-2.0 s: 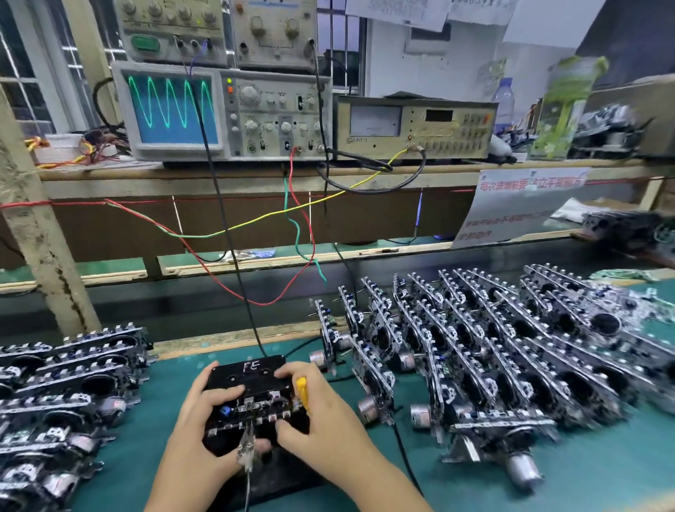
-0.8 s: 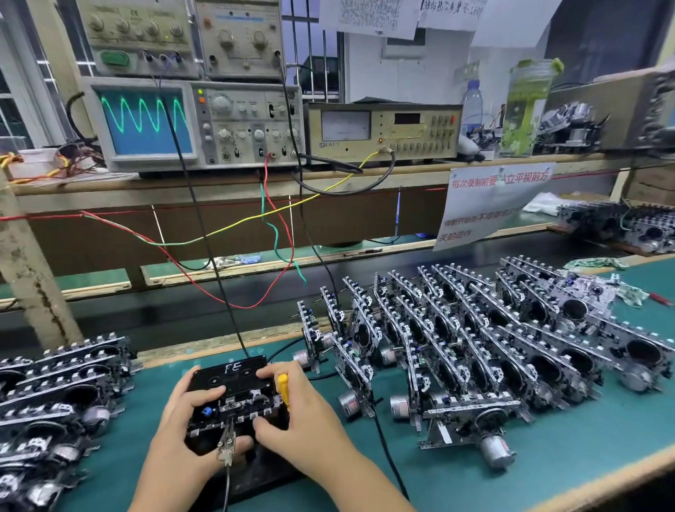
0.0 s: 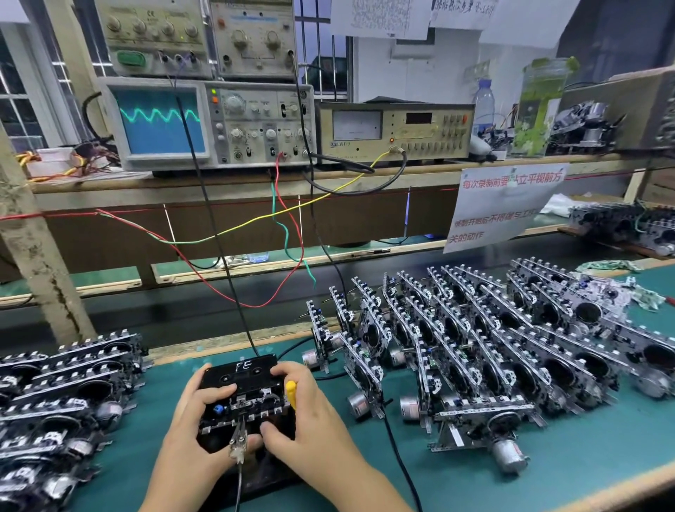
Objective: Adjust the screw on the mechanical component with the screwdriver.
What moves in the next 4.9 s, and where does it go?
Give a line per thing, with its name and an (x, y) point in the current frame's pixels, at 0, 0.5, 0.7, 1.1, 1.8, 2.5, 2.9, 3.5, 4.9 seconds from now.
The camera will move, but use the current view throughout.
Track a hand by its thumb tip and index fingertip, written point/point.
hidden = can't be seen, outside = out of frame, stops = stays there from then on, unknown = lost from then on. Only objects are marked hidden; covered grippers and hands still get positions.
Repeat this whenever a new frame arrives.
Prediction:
yellow-handled screwdriver: (291, 392) (313, 404) (304, 407) (303, 407) (289, 388) (289, 388) (290, 388) (292, 387) (294, 407)
metal test clip with black cable: (238, 442) (239, 443) (239, 442) (241, 441) (240, 442) (240, 441) (240, 442) (241, 441) (250, 492)
left hand: (266, 448)/(240, 385) (262, 454)/(241, 389) (263, 452)/(242, 389) (270, 449)/(243, 390) (263, 447)/(240, 388) (265, 449)/(242, 390) (265, 448)/(241, 388) (266, 446)/(244, 389) (261, 469)/(240, 384)
right hand: (262, 425)/(269, 372) (293, 408)/(292, 396) (290, 407)/(282, 394) (289, 404)/(280, 369) (263, 424)/(266, 378) (260, 422)/(266, 377) (260, 420)/(268, 376) (264, 419)/(268, 376) (282, 414)/(272, 376)

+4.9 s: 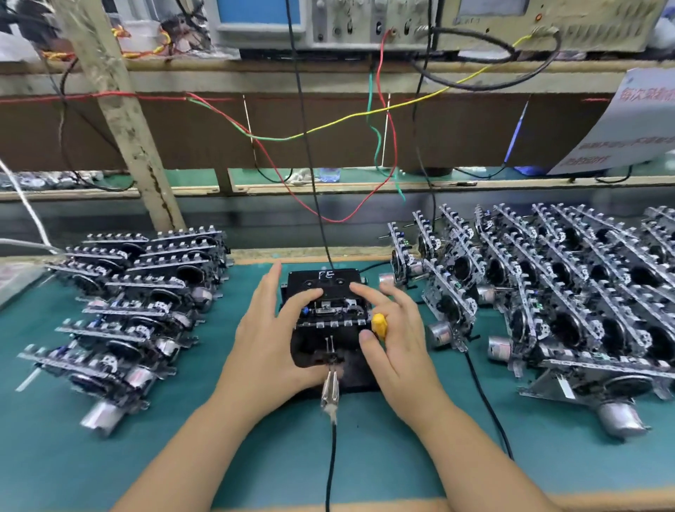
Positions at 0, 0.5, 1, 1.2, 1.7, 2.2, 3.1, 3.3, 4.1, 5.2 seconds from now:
yellow-handled screwdriver: (379, 324) (382, 319) (378, 321) (379, 308) stops
metal test clip with black cable: (330, 391) (329, 345) (326, 356) (325, 345) stops
left hand: (340, 374)/(325, 291) (342, 351)/(333, 301) (338, 356)/(327, 302) (339, 345)/(331, 293) (341, 349)/(331, 299) (342, 351)/(333, 301) stops
right hand: (367, 328)/(357, 290) (354, 338)/(350, 291) (344, 346)/(345, 292) (346, 331)/(346, 285) (347, 329)/(349, 285) stops

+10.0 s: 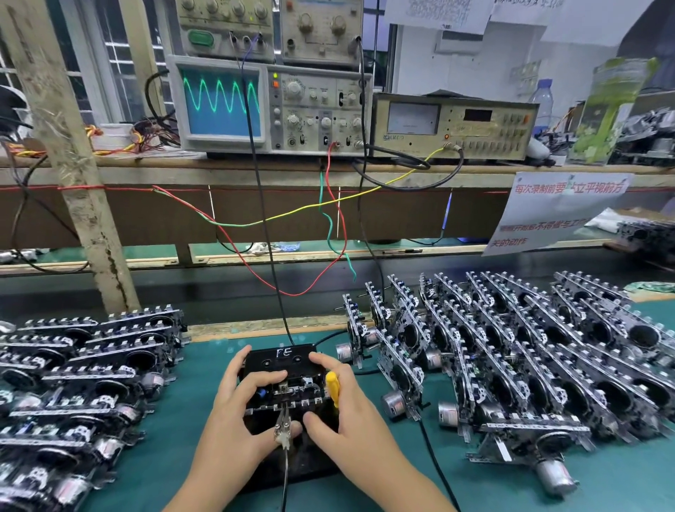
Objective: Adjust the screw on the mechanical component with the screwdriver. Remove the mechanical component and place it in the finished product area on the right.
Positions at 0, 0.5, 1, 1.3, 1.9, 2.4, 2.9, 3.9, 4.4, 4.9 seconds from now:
yellow-handled screwdriver: (332, 386) (334, 386) (332, 386) (333, 387) (339, 372) (340, 368) (324, 330) (473, 284) (463, 295) (460, 301)
black cassette marked FE: (282, 362) (282, 361) (282, 362) (283, 361) (279, 365) (286, 359) (208, 402) (197, 425) stops
metal cassette mechanism with motor: (286, 394) (286, 393) (286, 394) (286, 393) (286, 394) (278, 391) (286, 352) (448, 344) (435, 339) (423, 349)
metal test clip with black cable: (284, 428) (282, 428) (283, 428) (283, 428) (287, 485) stops
left hand: (304, 435)/(294, 384) (303, 433)/(294, 385) (303, 434)/(293, 382) (303, 431)/(295, 384) (276, 401)/(288, 374) (293, 355)/(287, 323) (200, 421)/(185, 411) (449, 311)/(452, 316) (439, 337)/(440, 335) (395, 381)/(389, 357)
right hand: (306, 414)/(309, 355) (307, 414)/(311, 356) (307, 413)/(310, 355) (308, 413)/(311, 354) (309, 404)/(311, 367) (304, 406)/(316, 351) (297, 360)/(306, 341) (443, 314)/(467, 306) (432, 326)/(455, 317) (423, 324)/(454, 325)

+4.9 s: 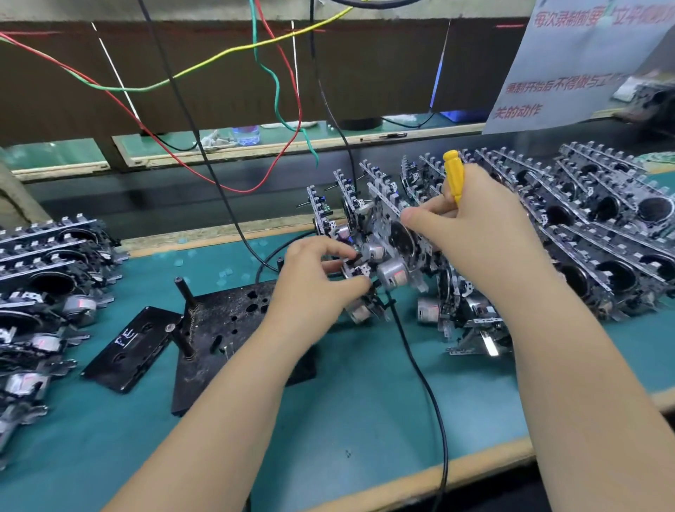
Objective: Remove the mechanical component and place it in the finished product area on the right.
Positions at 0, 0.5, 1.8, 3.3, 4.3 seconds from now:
yellow-handled screwdriver: (454, 174) (432, 212) (365, 137) (412, 223) (279, 263)
metal cassette mechanism with motor: (401, 241) (393, 251) (402, 274) (417, 287) hidden
metal cassette mechanism with motor: (364, 283) (356, 286) (354, 268) (373, 270) hidden
left hand: (368, 281)/(360, 255) (376, 282)/(364, 248) (418, 350)/(390, 266) (411, 302)/(370, 241) (0, 391)/outside
right hand: (403, 209)/(443, 207) (402, 249)/(428, 244) (368, 161)/(378, 150) (412, 257)/(429, 241) (222, 260)/(251, 286)

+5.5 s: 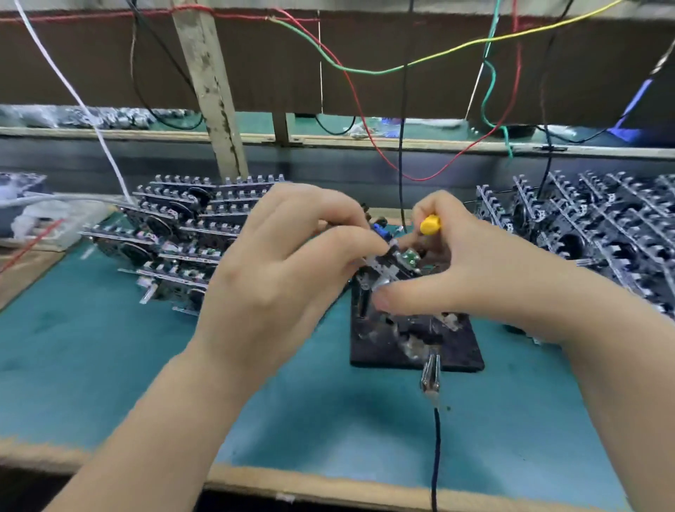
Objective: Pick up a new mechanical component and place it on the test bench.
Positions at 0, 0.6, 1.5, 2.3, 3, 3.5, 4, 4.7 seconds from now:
yellow-handled screwdriver: (429, 225) (428, 246) (476, 236) (507, 228) (498, 258) (499, 264) (500, 267) (532, 232)
black cassette marked FE: (323, 298) (323, 298) (323, 298) (438, 249) (428, 250) (425, 250) (422, 250) (434, 230)
metal cassette mechanism with motor: (392, 269) (397, 271) (416, 272) (425, 281) (422, 280) (418, 281) (421, 282) (430, 279)
metal test clip with black cable: (430, 375) (430, 375) (430, 375) (430, 375) (430, 375) (430, 375) (432, 331) (431, 317)
left hand: (351, 230)/(366, 237) (376, 306)/(376, 212) (365, 312)/(351, 231) (413, 262)/(435, 246) (403, 294)/(421, 247) (396, 298)/(419, 264) (436, 331)/(423, 269) (445, 319)/(427, 260)
right hand: (380, 310)/(404, 232) (412, 309)/(429, 252) (460, 312)/(464, 240) (486, 269)/(495, 237) (474, 262)/(488, 259) (472, 264)/(488, 264) (474, 267)/(488, 265) (505, 216)/(483, 222)

